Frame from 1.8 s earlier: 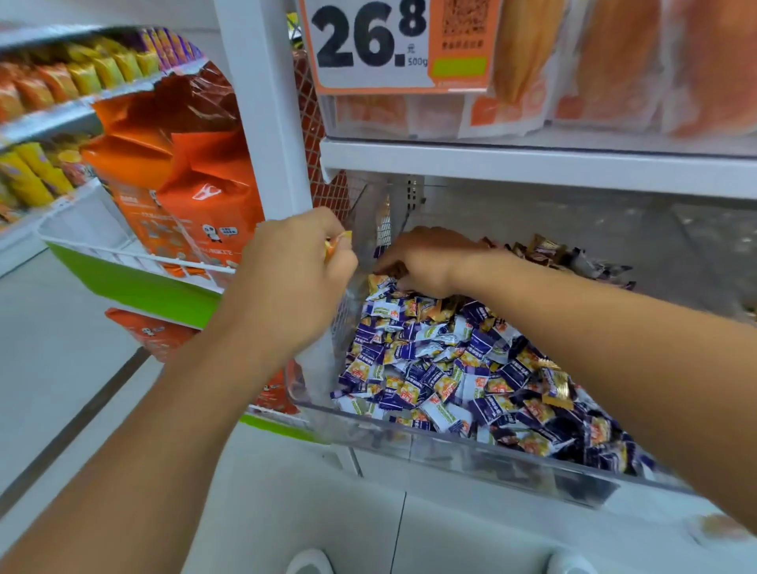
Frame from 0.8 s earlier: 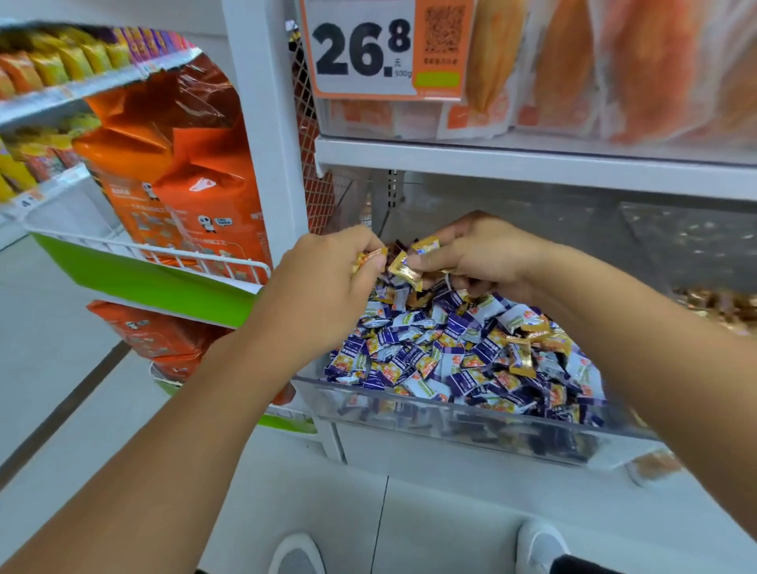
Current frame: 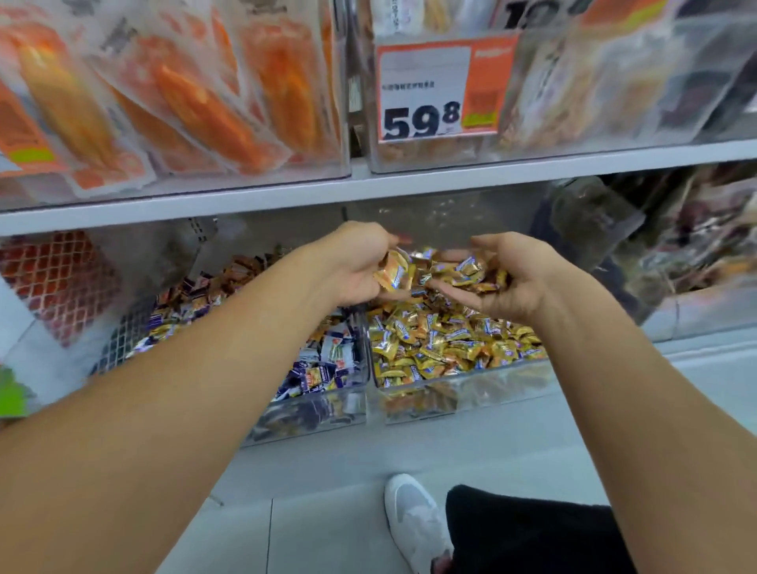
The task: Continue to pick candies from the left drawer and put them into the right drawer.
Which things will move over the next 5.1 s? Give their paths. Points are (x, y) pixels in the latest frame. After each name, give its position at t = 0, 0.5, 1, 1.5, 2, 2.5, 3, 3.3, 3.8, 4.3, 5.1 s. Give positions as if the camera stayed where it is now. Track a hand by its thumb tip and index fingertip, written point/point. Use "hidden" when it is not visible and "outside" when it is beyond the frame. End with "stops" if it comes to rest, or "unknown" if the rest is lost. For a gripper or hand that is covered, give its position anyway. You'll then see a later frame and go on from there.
handful of gold-wrapped candies: hidden hidden hidden hidden hidden hidden (138, 316) (175, 333) (173, 345) (148, 325) (171, 320)
handful of gold-wrapped candies: hidden hidden hidden hidden hidden (196, 313) (199, 291) (203, 278) (198, 314) (171, 334) (226, 282)
left hand: (394, 247)/(414, 246) (310, 279)/(314, 282) (155, 384)/(146, 391) (135, 377)/(133, 357) (146, 361)/(134, 369) (206, 362)/(193, 344) (129, 332)/(155, 317) (200, 340)/(192, 323) (184, 352)/(162, 350) (163, 325)/(151, 344) (184, 297)/(188, 305)
right hand: (467, 240)/(439, 260) (399, 246)/(404, 258) (157, 290)/(156, 288) (164, 332)/(165, 336) (183, 328)/(178, 332) (202, 324)/(183, 320) (188, 284)/(178, 301) (159, 281)/(182, 301) (193, 350)/(202, 350) (194, 333)/(199, 320) (207, 284)/(226, 284)

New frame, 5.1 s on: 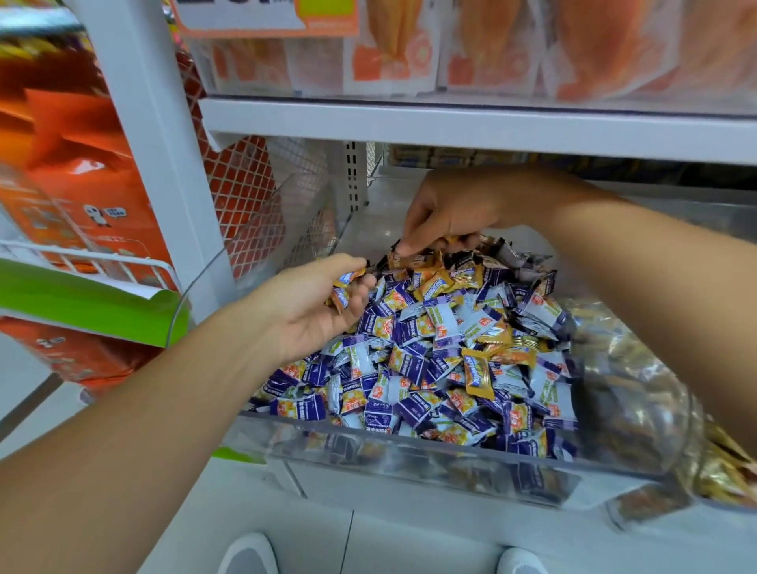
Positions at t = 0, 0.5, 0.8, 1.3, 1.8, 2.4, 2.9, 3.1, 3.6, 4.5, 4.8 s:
handful of gold-wrapped candies: (345, 288) (375, 280) (373, 281) (393, 279) (420, 283) (644, 299) outside (747, 346) hidden hidden hidden
handful of gold-wrapped candies: (416, 258) (420, 279) (412, 280) (452, 270) (442, 262) outside outside outside hidden hidden hidden
left hand: (366, 264)/(367, 274) (411, 280)/(402, 282) (404, 293)/(391, 260) (430, 277)/(411, 285) (436, 286)/(417, 289) (670, 311)/(636, 314) outside outside (638, 340)/(653, 321) (303, 313)/(306, 276) (331, 294)/(331, 300)
right hand: (396, 255)/(412, 260) (420, 292)/(427, 290) (422, 281)/(427, 288) (428, 254)/(416, 265) (442, 268)/(436, 276) outside/(725, 345) outside outside (719, 409)/(667, 366) (396, 270)/(389, 261) (432, 251)/(405, 250)

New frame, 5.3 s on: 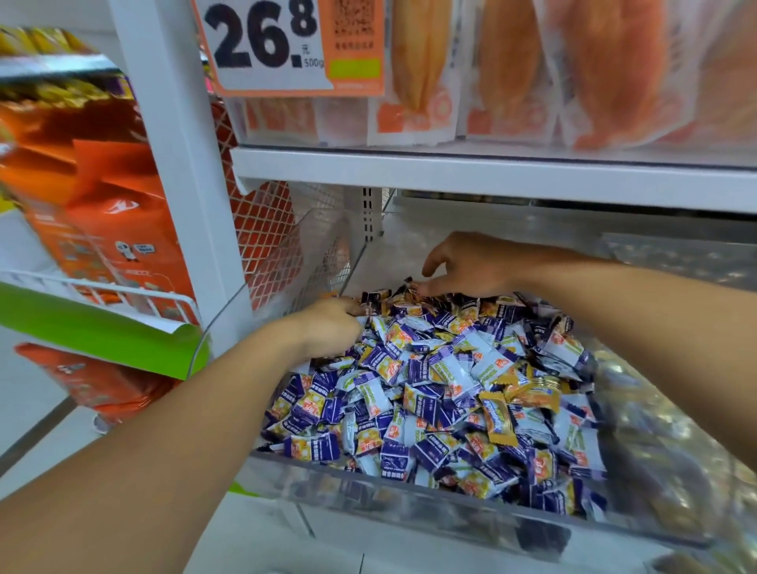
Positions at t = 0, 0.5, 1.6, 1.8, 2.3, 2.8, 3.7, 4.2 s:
handful of gold-wrapped candies: hidden hidden hidden (344, 306) (348, 306) (343, 303) (333, 297) (326, 311)
handful of gold-wrapped candies: (418, 288) (406, 279) (412, 286) hidden hidden hidden (395, 278) hidden
left hand: (352, 333)/(365, 312) (340, 324)/(351, 328) (333, 330)/(334, 307) (326, 337)/(324, 336) (335, 328)/(334, 336) (334, 330)/(334, 319) (334, 296)/(325, 325) (330, 321)/(313, 347)
right hand: (419, 289)/(427, 283) (416, 275)/(402, 284) (399, 274)/(400, 273) (353, 299)/(351, 283) (371, 293)/(361, 284) (373, 285)/(382, 287) (347, 278)/(380, 287) (331, 314)/(340, 302)

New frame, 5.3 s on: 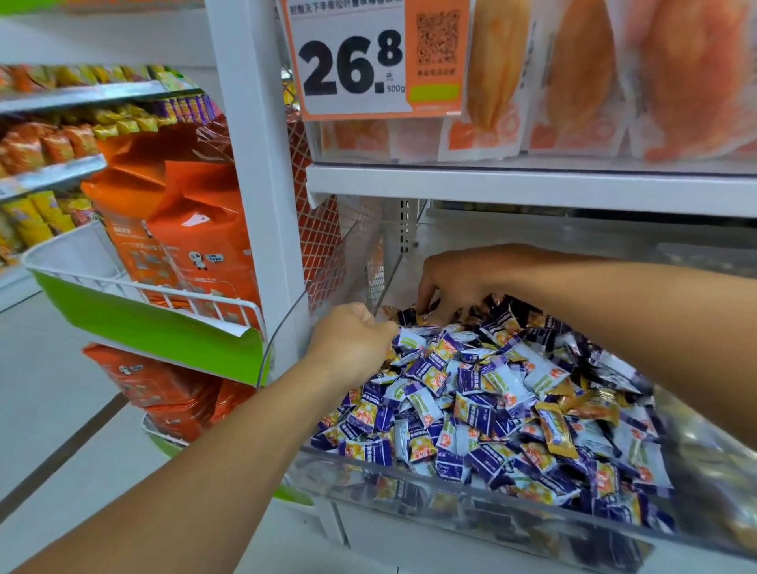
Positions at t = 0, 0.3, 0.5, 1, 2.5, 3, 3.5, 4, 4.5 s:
handful of gold-wrapped candies: (383, 315) (376, 331) (374, 324) (378, 346) outside hidden hidden hidden hidden
handful of gold-wrapped candies: hidden (438, 283) (440, 269) (390, 280) outside hidden hidden hidden hidden
handful of gold-wrapped candies: hidden hidden hidden hidden hidden hidden hidden (556, 384) (560, 318)
left hand: (387, 322)/(374, 334) (385, 327)/(395, 336) (395, 315)/(384, 343) (392, 346)/(380, 364) outside outside (452, 391)/(443, 335) (528, 423)/(535, 350) (498, 307)/(486, 322)
right hand: (429, 324)/(420, 311) (424, 309)/(425, 302) (410, 259)/(410, 275) (376, 299)/(396, 309) outside outside outside (538, 427)/(575, 396) (535, 335)/(557, 345)

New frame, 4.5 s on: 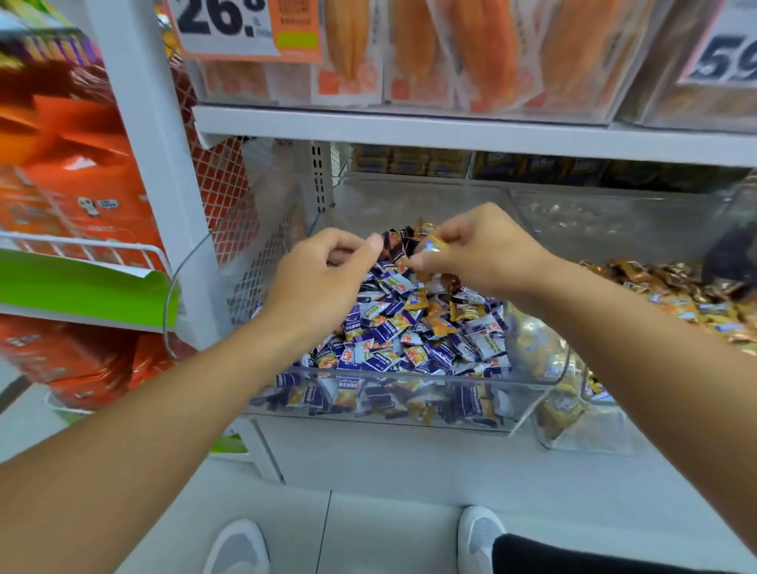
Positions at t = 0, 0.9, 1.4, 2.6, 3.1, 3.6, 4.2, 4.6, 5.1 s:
handful of gold-wrapped candies: hidden (367, 282) (343, 269) (352, 306) (296, 283) (288, 287) (316, 284) (318, 284) (343, 256)
handful of gold-wrapped candies: (431, 246) (409, 237) (417, 289) (445, 241) hidden hidden hidden hidden (425, 266)
left hand: (376, 235)/(372, 251) (343, 234)/(383, 266) (351, 247)/(358, 254) (367, 315)/(358, 314) (332, 286)/(311, 294) (280, 309)/(285, 291) (336, 286)/(327, 266) (337, 293)/(329, 283) (347, 262)/(336, 276)
right hand: (412, 260)/(430, 269) (404, 250)/(403, 252) (401, 321)/(391, 308) (437, 253)/(460, 276) (389, 295)/(390, 318) (389, 295)/(390, 288) (375, 301)/(368, 295) (363, 335)/(377, 323) (394, 278)/(421, 293)

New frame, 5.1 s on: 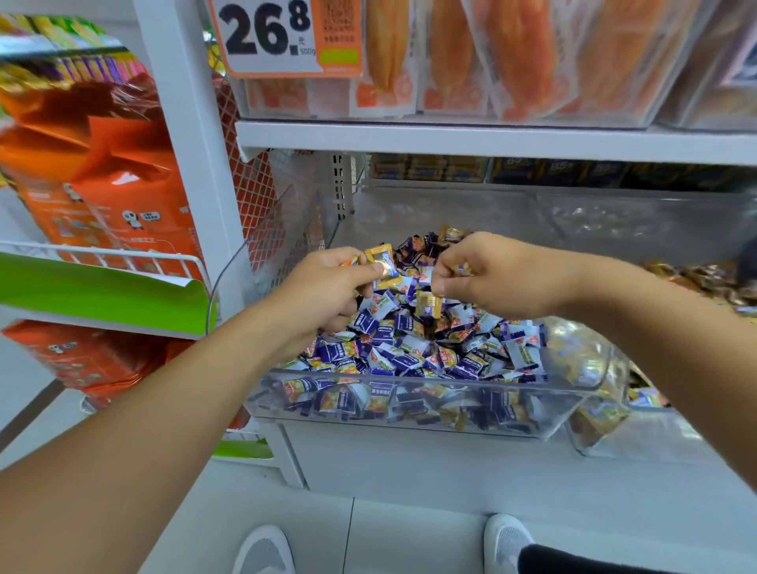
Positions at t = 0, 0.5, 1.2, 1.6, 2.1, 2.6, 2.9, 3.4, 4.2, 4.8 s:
handful of gold-wrapped candies: (376, 263) (643, 266) hidden hidden hidden hidden hidden hidden hidden hidden
handful of gold-wrapped candies: (459, 271) (729, 297) hidden hidden hidden hidden hidden hidden hidden hidden
gold-wrapped candies: hidden hidden hidden hidden hidden (386, 302) (386, 302) (356, 275) (374, 276) (387, 277)
left hand: (380, 268)/(369, 282) (639, 267)/(629, 276) (685, 221)/(703, 223) (465, 335)/(453, 283) (382, 318)/(379, 324) (380, 307)/(367, 287) (391, 331)/(400, 287) (376, 284)/(378, 286) (393, 337)/(393, 345) (410, 291)/(394, 300)
right hand: (428, 284)/(455, 298) (697, 276)/(652, 281) (709, 236)/(660, 252) (620, 248)/(601, 257) (460, 211)/(458, 256) (447, 242)/(452, 248) (421, 317)/(417, 298) (401, 345)/(420, 317) (414, 337)/(435, 328) (421, 303)/(449, 297)

